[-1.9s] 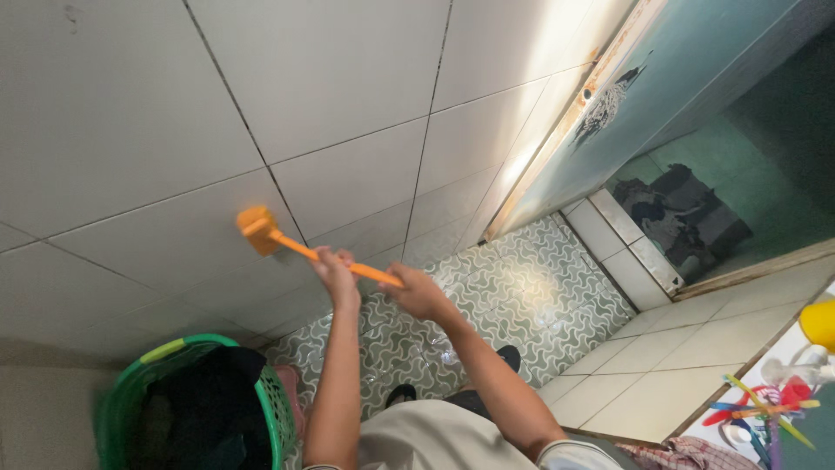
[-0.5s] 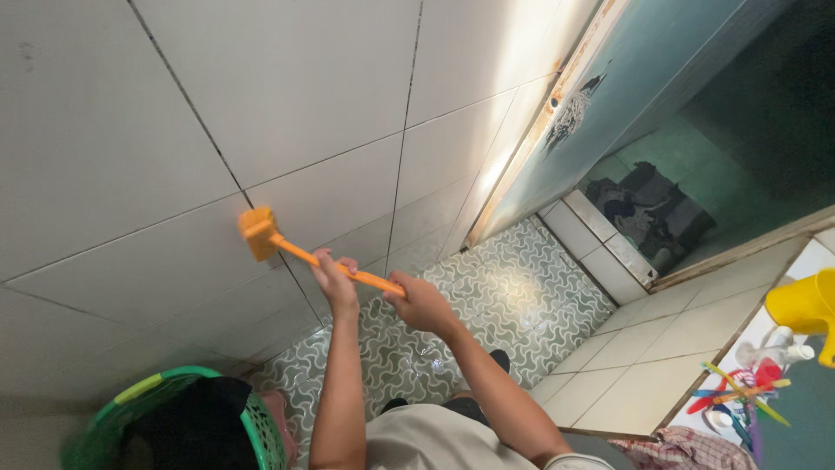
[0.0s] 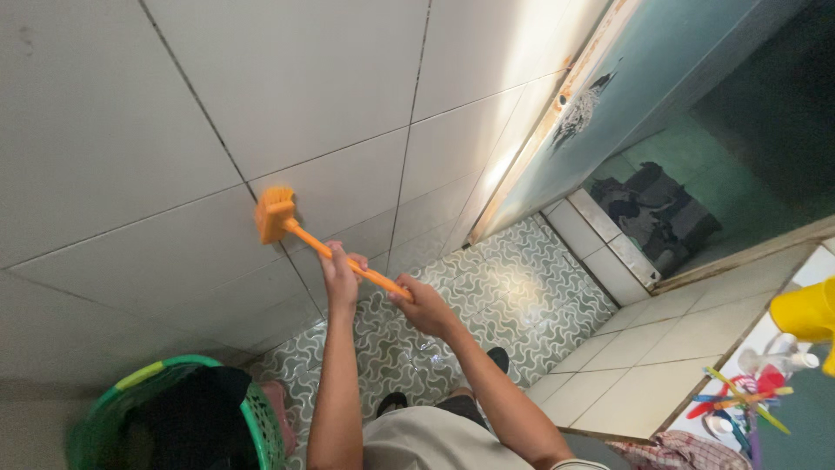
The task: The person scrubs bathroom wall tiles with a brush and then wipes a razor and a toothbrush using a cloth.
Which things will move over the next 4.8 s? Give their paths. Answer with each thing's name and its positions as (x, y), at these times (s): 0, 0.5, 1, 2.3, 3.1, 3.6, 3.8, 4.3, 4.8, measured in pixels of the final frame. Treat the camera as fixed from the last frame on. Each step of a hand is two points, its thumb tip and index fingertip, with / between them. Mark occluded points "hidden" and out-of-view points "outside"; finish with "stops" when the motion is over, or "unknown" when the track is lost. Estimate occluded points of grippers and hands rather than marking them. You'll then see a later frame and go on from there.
orange long-handled scrub brush: (307, 236) (268, 225) (376, 203) (485, 160) (477, 199) (471, 196) (454, 194) (405, 179) (366, 183)
left hand: (333, 246)/(340, 244) (297, 240)/(296, 238) (398, 221)/(394, 223) (495, 186)/(489, 187) (487, 220)/(482, 219) (480, 218)/(476, 216) (466, 226)/(465, 223) (424, 225)/(422, 215) (390, 233)/(390, 225)
right hand: (389, 294)/(395, 293) (340, 313)/(346, 315) (415, 293)/(412, 308) (485, 243)/(475, 249) (490, 250)/(484, 257) (490, 252)/(481, 261) (473, 264)/(461, 277) (431, 270)/(426, 279) (402, 280)/(400, 284)

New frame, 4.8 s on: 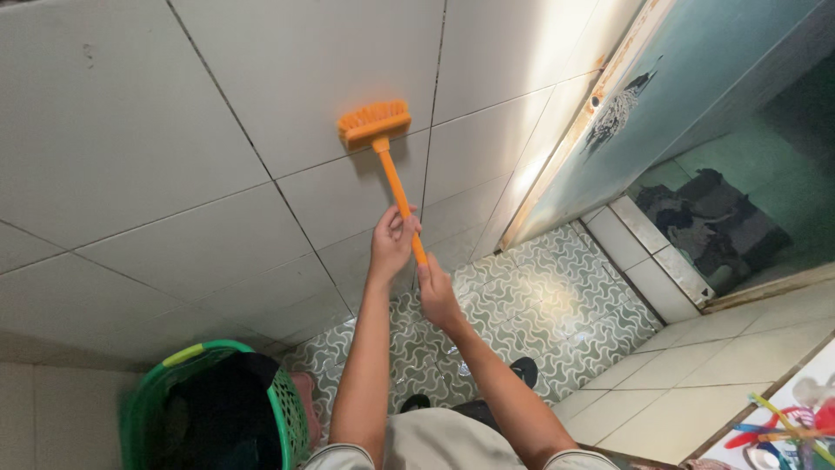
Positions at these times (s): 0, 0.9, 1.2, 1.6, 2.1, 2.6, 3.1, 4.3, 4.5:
orange long-handled scrub brush: (390, 167) (292, 173) (294, 208) (273, 233) (314, 231) (303, 239) (300, 232) (402, 175) (398, 148)
left hand: (412, 218)/(413, 210) (337, 215)/(342, 208) (326, 236)/(331, 233) (304, 245)/(315, 242) (344, 241)/(352, 241) (337, 246)/(344, 245) (332, 242)/(341, 240) (426, 209)/(415, 200) (431, 190)/(424, 181)
right hand: (423, 266)/(420, 270) (374, 260)/(381, 260) (356, 288)/(362, 289) (357, 281)/(363, 277) (397, 275)/(402, 271) (387, 286)/(393, 280) (386, 287)/(390, 281) (436, 273)/(429, 284) (454, 254)/(447, 265)

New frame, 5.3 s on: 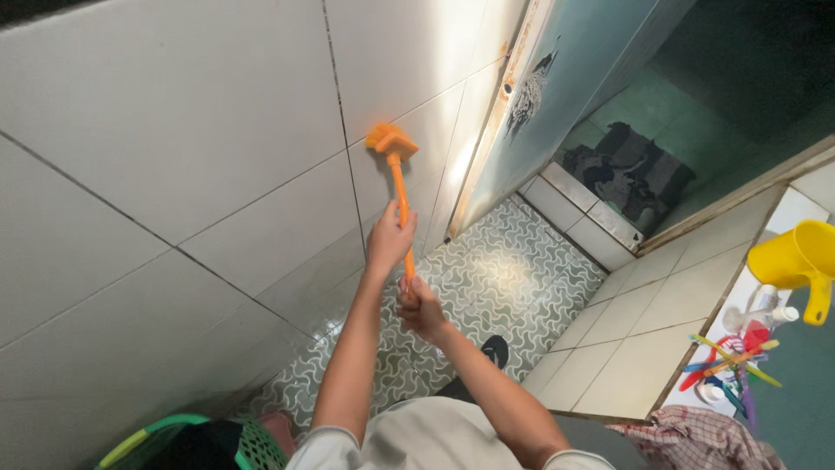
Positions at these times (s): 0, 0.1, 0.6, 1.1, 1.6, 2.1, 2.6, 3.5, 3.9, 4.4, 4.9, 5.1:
orange long-handled scrub brush: (398, 180) (418, 167) (426, 194) (407, 208) (420, 172) (433, 163) (410, 166) (280, 178) (194, 214) (127, 330) (173, 323) (211, 302)
left hand: (416, 212)/(405, 200) (430, 199)/(418, 186) (432, 217)/(425, 209) (420, 239)/(410, 225) (433, 205)/(424, 190) (444, 197)/(436, 183) (426, 206)/(419, 188) (318, 229)/(311, 215) (249, 258)/(251, 250) (178, 309)/(189, 298) (220, 310)/(225, 304) (258, 294)/(264, 289)
right hand: (417, 269)/(406, 284) (431, 257)/(420, 272) (429, 242)/(427, 251) (426, 278)/(420, 292) (437, 248)/(428, 262) (448, 233)/(442, 247) (431, 252)/(423, 270) (342, 278)/(333, 281) (299, 304)/(303, 313) (249, 323)/(255, 314) (285, 325)/(291, 317) (314, 318)/(321, 315)

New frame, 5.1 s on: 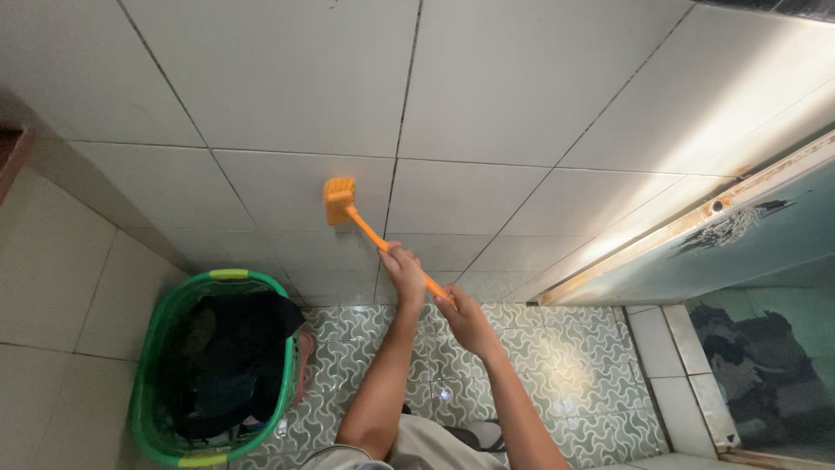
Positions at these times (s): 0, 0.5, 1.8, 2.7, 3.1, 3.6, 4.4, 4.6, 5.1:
orange long-handled scrub brush: (365, 228) (370, 230) (382, 196) (558, 217) (566, 241) (560, 255) (595, 238) (567, 234) (548, 206)
left hand: (393, 246)/(399, 245) (398, 245)/(403, 242) (411, 221)/(417, 220) (560, 255)/(554, 247) (566, 271)/(561, 271) (551, 280)/(546, 280) (579, 268)/(574, 270) (558, 271)/(559, 269) (551, 255)/(553, 253)
right hand: (435, 297)/(437, 298) (449, 289)/(450, 289) (458, 293)/(454, 296) (535, 314)/(518, 323) (534, 319)/(520, 330) (531, 323)/(524, 333) (552, 313)/(543, 322) (543, 317)/(525, 328) (547, 309)/(532, 324)

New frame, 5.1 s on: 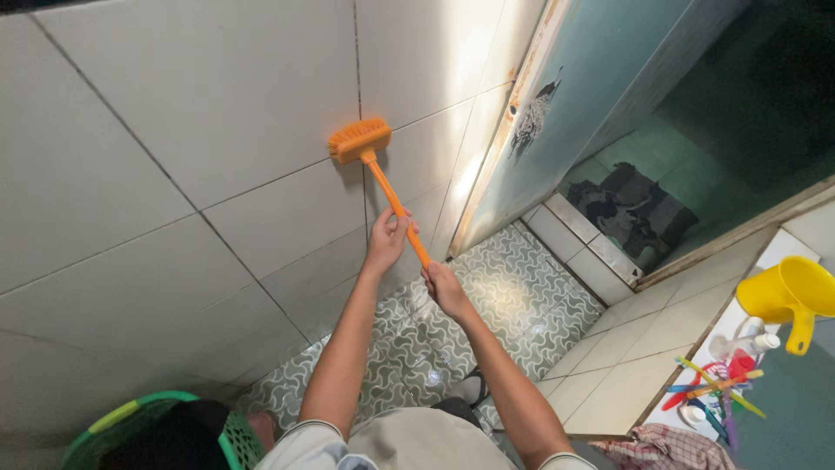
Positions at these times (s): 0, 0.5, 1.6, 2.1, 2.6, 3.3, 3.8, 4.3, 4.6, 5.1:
orange long-handled scrub brush: (380, 176) (256, 204) (368, 183) (410, 188) (313, 193) (206, 247) (465, 272) outside outside outside
left hand: (406, 216)/(409, 214) (314, 210)/(323, 210) (391, 203)/(387, 205) (419, 210)/(412, 205) (351, 224)/(351, 227) (265, 262)/(255, 257) (472, 291)/(467, 290) outside outside (680, 417)/(702, 414)
right hand: (430, 264)/(426, 282) (375, 241)/(385, 250) (408, 269)/(402, 292) (417, 266)/(412, 283) (381, 276)/(382, 294) (318, 299)/(325, 313) (504, 350)/(498, 338) outside outside outside

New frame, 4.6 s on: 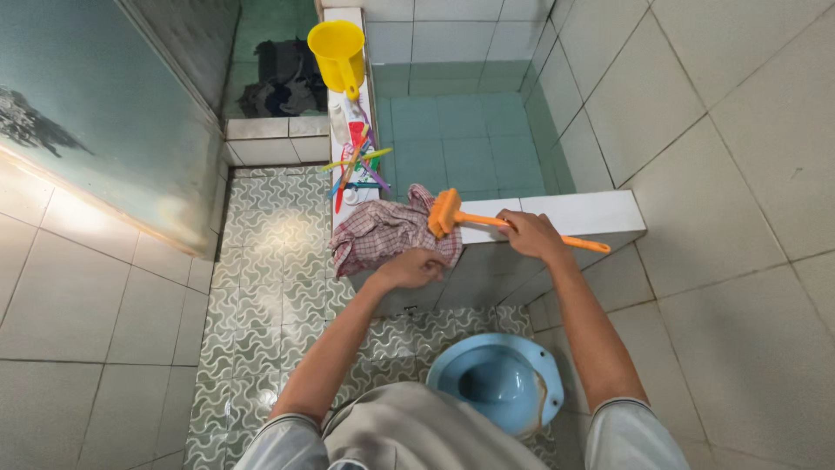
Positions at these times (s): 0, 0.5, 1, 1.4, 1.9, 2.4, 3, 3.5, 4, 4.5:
orange long-handled scrub brush: (496, 222) (534, 214) (531, 227) stops
red and white checkered cloth: (391, 234) (391, 234) (401, 235) (408, 236) (412, 263) (415, 261) (414, 263) (415, 263) (427, 266) (427, 264)
bunch of colorful toothbrushes: (355, 162) (355, 162) (355, 162) (355, 162) (355, 162) (377, 186) (381, 190) (387, 187) (382, 189) (372, 193)
left hand: (438, 268)/(447, 263) (359, 233)/(366, 216) (350, 225)/(351, 210) (346, 218)/(346, 203) (369, 228)/(369, 213) (359, 228)/(363, 216) (365, 239)/(368, 218) (371, 201)/(368, 176) (357, 193)/(363, 192) (364, 204)/(356, 196)
right hand: (501, 228)/(499, 220) (539, 217)/(535, 209) (471, 219)/(447, 198) (426, 234)/(404, 222) (412, 244)/(397, 231) (403, 231)/(390, 202) (388, 229)/(376, 187) (395, 231)/(379, 196) (421, 232)/(409, 219) (399, 221)/(397, 199)

